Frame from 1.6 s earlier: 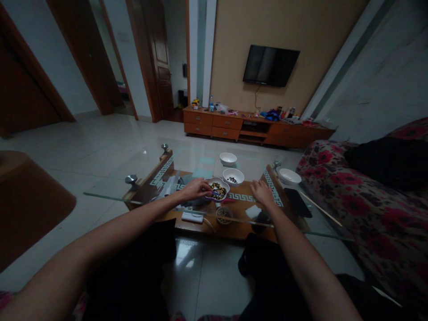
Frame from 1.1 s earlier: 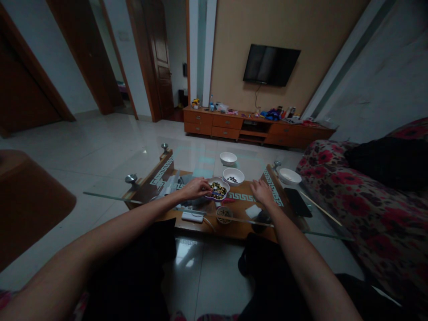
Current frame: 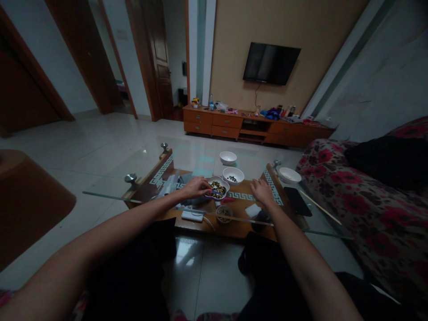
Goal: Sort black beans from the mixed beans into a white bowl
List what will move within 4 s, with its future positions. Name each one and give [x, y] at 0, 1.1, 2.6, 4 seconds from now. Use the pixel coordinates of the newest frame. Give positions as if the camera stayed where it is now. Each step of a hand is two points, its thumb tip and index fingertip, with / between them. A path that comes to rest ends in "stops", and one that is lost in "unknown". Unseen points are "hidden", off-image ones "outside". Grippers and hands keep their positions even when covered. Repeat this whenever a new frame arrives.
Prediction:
small purple spoon: [212, 189] [222, 168] [207, 185] [216, 177]
left hand: [211, 192]/[211, 193] [221, 167]/[221, 168] [204, 190]/[206, 192] [213, 177]/[213, 179]

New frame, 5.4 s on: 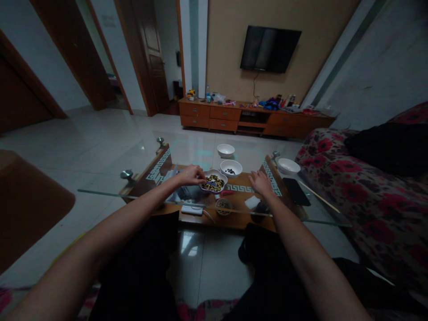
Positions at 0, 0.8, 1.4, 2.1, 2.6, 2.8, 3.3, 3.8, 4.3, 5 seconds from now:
small purple spoon: [208, 181] [210, 182] [220, 164] [214, 179] [214, 180] [214, 181] [213, 180] [217, 162] [220, 162] [209, 178]
left hand: [204, 182]/[204, 183] [206, 181]/[206, 182] [216, 165]/[217, 166] [212, 178]/[212, 179] [211, 179]/[212, 180] [211, 180]/[211, 181] [210, 180]/[211, 182] [213, 164]/[213, 165] [218, 162]/[218, 163] [204, 178]/[205, 179]

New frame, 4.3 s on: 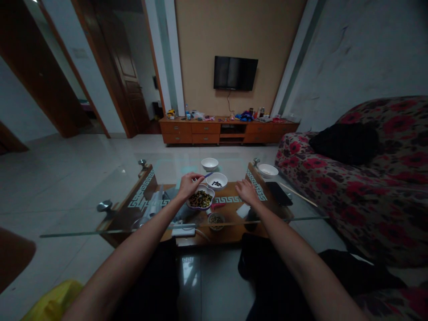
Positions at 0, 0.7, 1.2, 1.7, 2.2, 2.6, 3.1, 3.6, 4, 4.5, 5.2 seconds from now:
small purple spoon: [205, 177] [197, 195] [198, 197] [192, 191] [197, 196] stops
left hand: [203, 177]/[204, 178] [192, 196]/[193, 196] [194, 196]/[195, 197] [189, 193]/[188, 193] [193, 196]/[193, 197] stops

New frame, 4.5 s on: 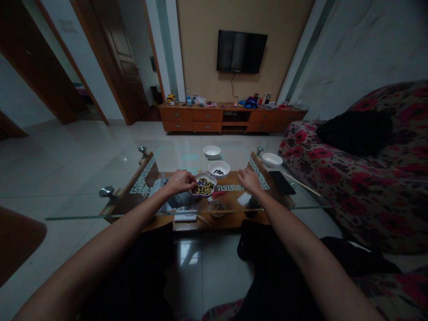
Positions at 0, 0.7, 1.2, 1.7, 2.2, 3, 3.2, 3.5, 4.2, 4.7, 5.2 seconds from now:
small purple spoon: [199, 185] [199, 184] [200, 184] [200, 185] [201, 184] [203, 184] [203, 184] [204, 184] [210, 167] [207, 165] [202, 166]
left hand: [195, 183]/[195, 184] [194, 184]/[195, 184] [196, 184]/[196, 184] [196, 184]/[196, 184] [197, 184]/[197, 184] [200, 184]/[201, 184] [201, 184]/[201, 185] [201, 184]/[201, 185] [207, 169]/[207, 170] [204, 166]/[205, 168] [197, 169]/[197, 170]
right hand: [238, 175]/[240, 170] [239, 175]/[240, 171] [239, 175]/[239, 171] [239, 175]/[239, 171] [239, 174]/[239, 171] [239, 175]/[239, 171] [239, 174]/[239, 172] [239, 175]/[239, 171] [239, 175]/[239, 171] [243, 175]/[240, 174] [241, 182]/[237, 180]

